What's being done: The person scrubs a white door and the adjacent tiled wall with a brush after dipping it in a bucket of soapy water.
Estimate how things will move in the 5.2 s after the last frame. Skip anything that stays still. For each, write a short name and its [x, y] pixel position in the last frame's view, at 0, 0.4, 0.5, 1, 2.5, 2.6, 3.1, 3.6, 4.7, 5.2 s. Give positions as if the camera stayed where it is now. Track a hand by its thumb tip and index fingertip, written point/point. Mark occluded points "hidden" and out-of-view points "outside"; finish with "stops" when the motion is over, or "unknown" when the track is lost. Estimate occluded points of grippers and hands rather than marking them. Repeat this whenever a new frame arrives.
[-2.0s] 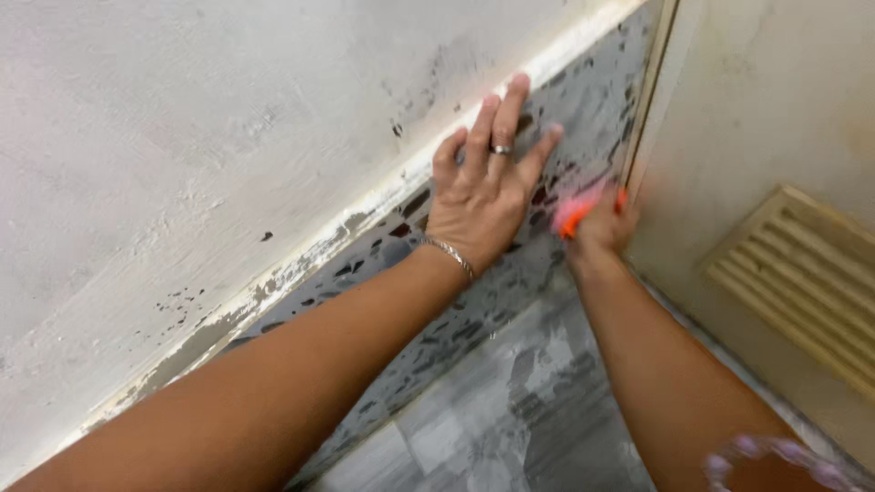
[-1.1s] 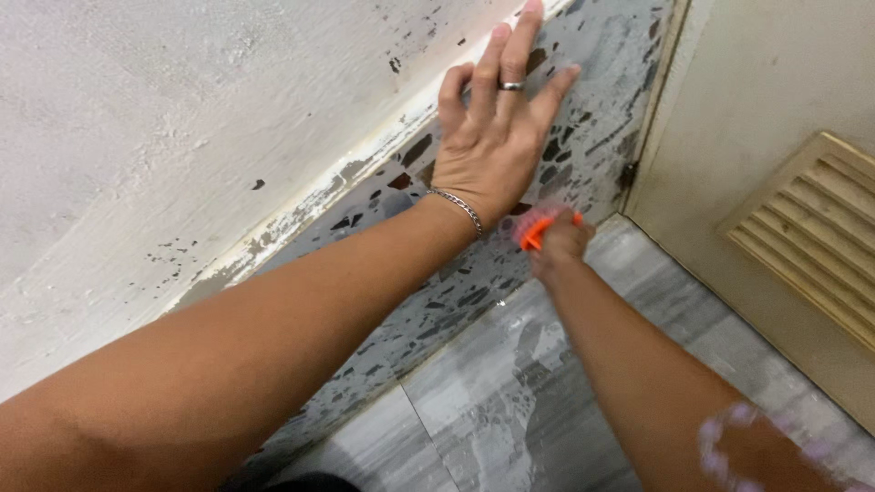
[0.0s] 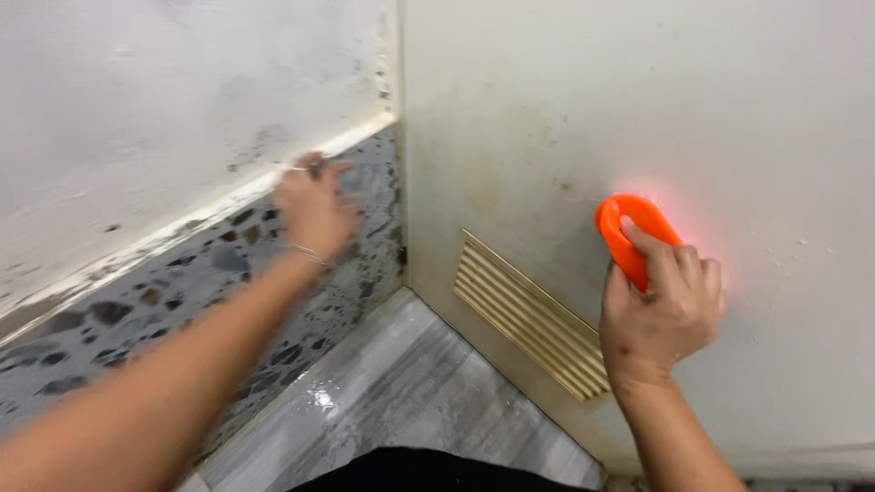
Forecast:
orange scrub brush: [640, 242] [526, 159] [518, 157] [502, 187] [680, 160] [586, 143] [466, 198] [686, 245] outside outside
left hand: [350, 206]/[351, 167] [509, 153]/[504, 181] [499, 147]/[489, 173] [512, 156]/[469, 165] [594, 177]/[560, 160] [552, 166]/[517, 152] [474, 155]/[463, 158] [693, 213]/[666, 212] outside outside
right hand: [622, 261]/[626, 233] [526, 184]/[525, 153] [539, 200]/[537, 163] [814, 123]/[799, 118] outside/[867, 273] [836, 287]/[812, 282] [667, 306]/[649, 299] [763, 256]/[765, 235] outside outside

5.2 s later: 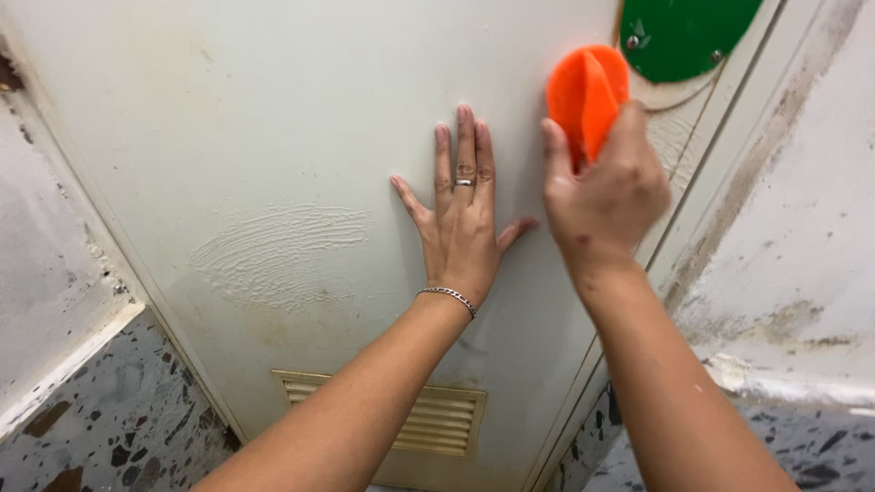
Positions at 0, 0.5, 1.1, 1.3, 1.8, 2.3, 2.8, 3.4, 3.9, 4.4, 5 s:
orange scrub brush: [589, 107] [638, 132] [637, 174] [612, 93] [644, 179] [673, 158] [680, 185] [739, 115] [695, 149] [613, 201] [751, 123]
left hand: [534, 228]/[483, 123] [536, 241]/[478, 128] [547, 238]/[490, 117] [545, 242]/[494, 118] [543, 234]/[499, 118] [548, 229]/[505, 113] [546, 232]/[512, 113] [598, 184]/[576, 63] [612, 124]/[598, 28] [549, 118]/[571, 55] [480, 256]/[474, 201]
right hand: [547, 133]/[606, 123] [599, 159]/[659, 130] [589, 175]/[632, 137] [571, 128]/[619, 98] [600, 188]/[637, 161] [624, 157]/[645, 144] [664, 182]/[696, 153] [696, 129]/[733, 116] [655, 172]/[707, 144] [595, 185]/[619, 167] [706, 149]/[736, 125]

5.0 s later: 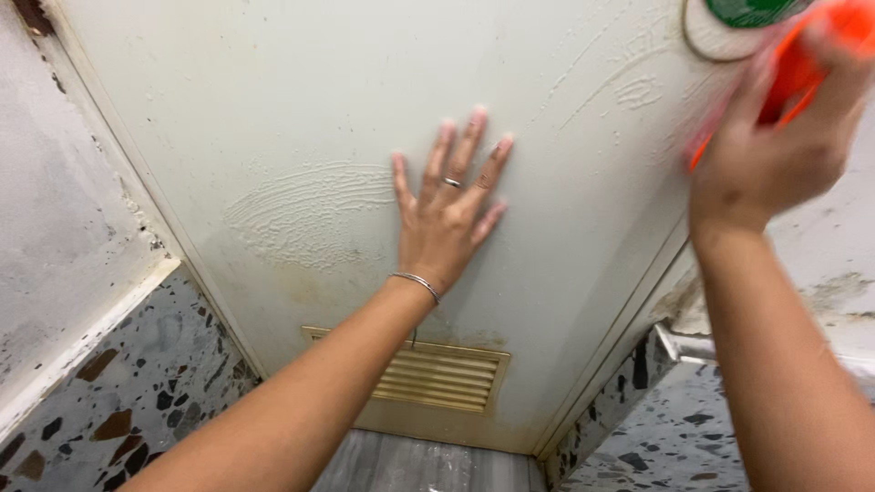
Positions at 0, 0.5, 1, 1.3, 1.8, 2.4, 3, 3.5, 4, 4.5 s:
orange scrub brush: [800, 71] [813, 135] [713, 235] [736, 139] [745, 159] [812, 111] outside outside outside [749, 7]
left hand: [508, 207]/[512, 146] [438, 172]/[404, 99] [457, 170]/[422, 123] [614, 169]/[629, 104] [628, 159]/[630, 93] [635, 154]/[683, 66] [703, 75]/outside [677, 94]/outside [621, 123]/outside [613, 118]/outside
right hand: [749, 98]/[785, 72] [798, 120]/[809, 121] [692, 231]/[718, 216] [717, 137]/[763, 102] [718, 156]/[765, 132] [757, 120]/[823, 86] outside outside outside [690, 23]/[724, 1]

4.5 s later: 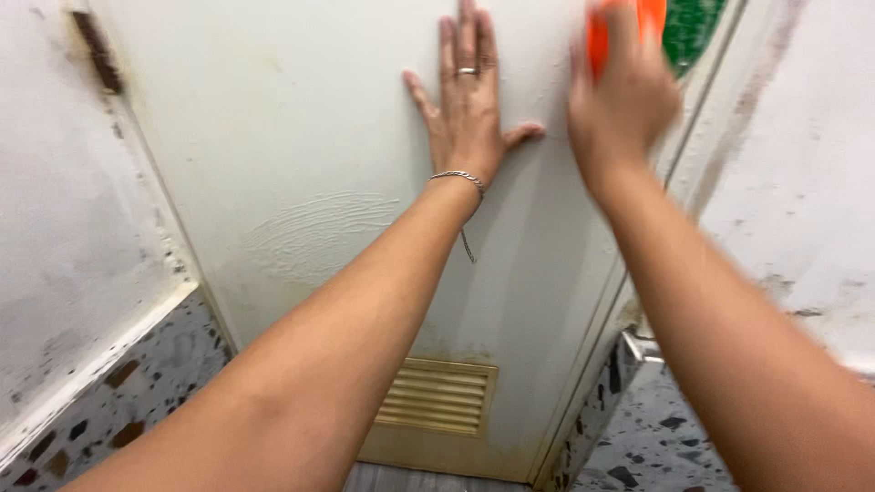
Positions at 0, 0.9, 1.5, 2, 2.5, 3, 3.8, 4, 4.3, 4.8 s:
orange scrub brush: [622, 36] [506, 208] [575, 269] [524, 279] [424, 273] [345, 242] [364, 214] [351, 311] [392, 262] [429, 306]
left hand: [542, 133]/[478, 9] [314, 325]/[277, 285] [334, 321]/[316, 287] [406, 379]/[397, 357] [331, 375]/[328, 354] [92, 429]/[89, 372] [48, 435]/[67, 395] [51, 441]/[70, 394] [49, 446]/[66, 398] [52, 443]/[71, 391]
right hand: [583, 51]/[601, 32] [497, 224]/[504, 211] [576, 286]/[565, 264] [522, 296]/[509, 271] [428, 293]/[404, 268] [353, 261]/[322, 239] [373, 250]/[370, 243] [350, 313]/[331, 313] [372, 289]/[372, 280] [430, 327]/[409, 315]

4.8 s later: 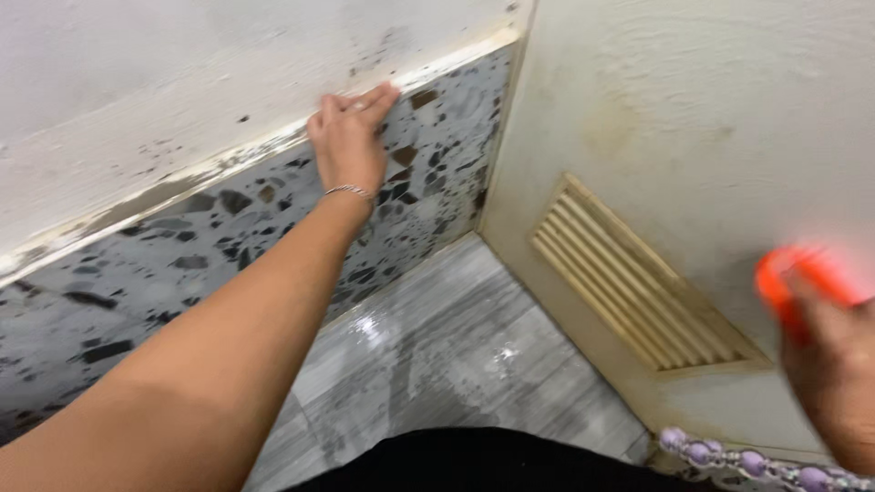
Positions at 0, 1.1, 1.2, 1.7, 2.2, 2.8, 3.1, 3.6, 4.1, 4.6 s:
orange scrub brush: [807, 290] [640, 284] [584, 216] [666, 253] [694, 161] [650, 170] [632, 182] [645, 106] [735, 38] [672, 24]
left hand: [364, 134]/[395, 96] [364, 129]/[388, 92] [371, 125]/[392, 91] [384, 126]/[397, 92] [673, 148]/[629, 175] [658, 143]/[618, 141] [660, 142]/[611, 152] [656, 72]/[604, 80] outside outside/[626, 35]
right hand: [770, 309]/[761, 275] [639, 295]/[618, 266] [593, 233]/[568, 204] [661, 272]/[665, 251] [683, 232]/[709, 189] outside outside outside outside outside

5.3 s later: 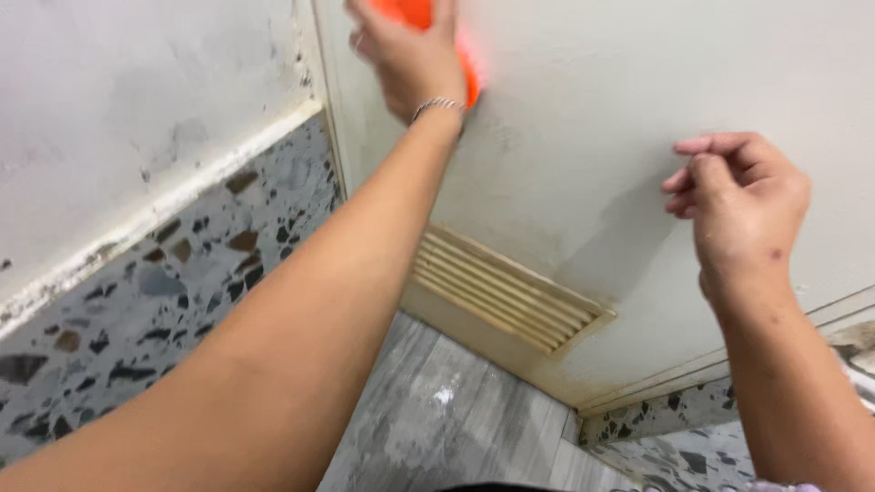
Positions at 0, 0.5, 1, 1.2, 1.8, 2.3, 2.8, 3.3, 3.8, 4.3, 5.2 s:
orange scrub brush: [431, 34] outside outside outside outside outside [469, 193] [784, 200] [491, 136] [419, 133] [382, 135]
left hand: outside outside outside outside outside [544, 40]/outside [472, 176]/[453, 171] [643, 294]/[631, 251] [388, 249]/[390, 231] [328, 248]/[327, 237] [235, 236]/[243, 167]
right hand: [704, 162]/[684, 153] [706, 149]/[685, 143] [700, 25]/[670, 29] outside outside [836, 37]/[803, 30] [474, 260]/[486, 200] [752, 225]/[747, 221] [515, 185]/[512, 186] [434, 185]/[432, 180] [395, 170]/[396, 165]

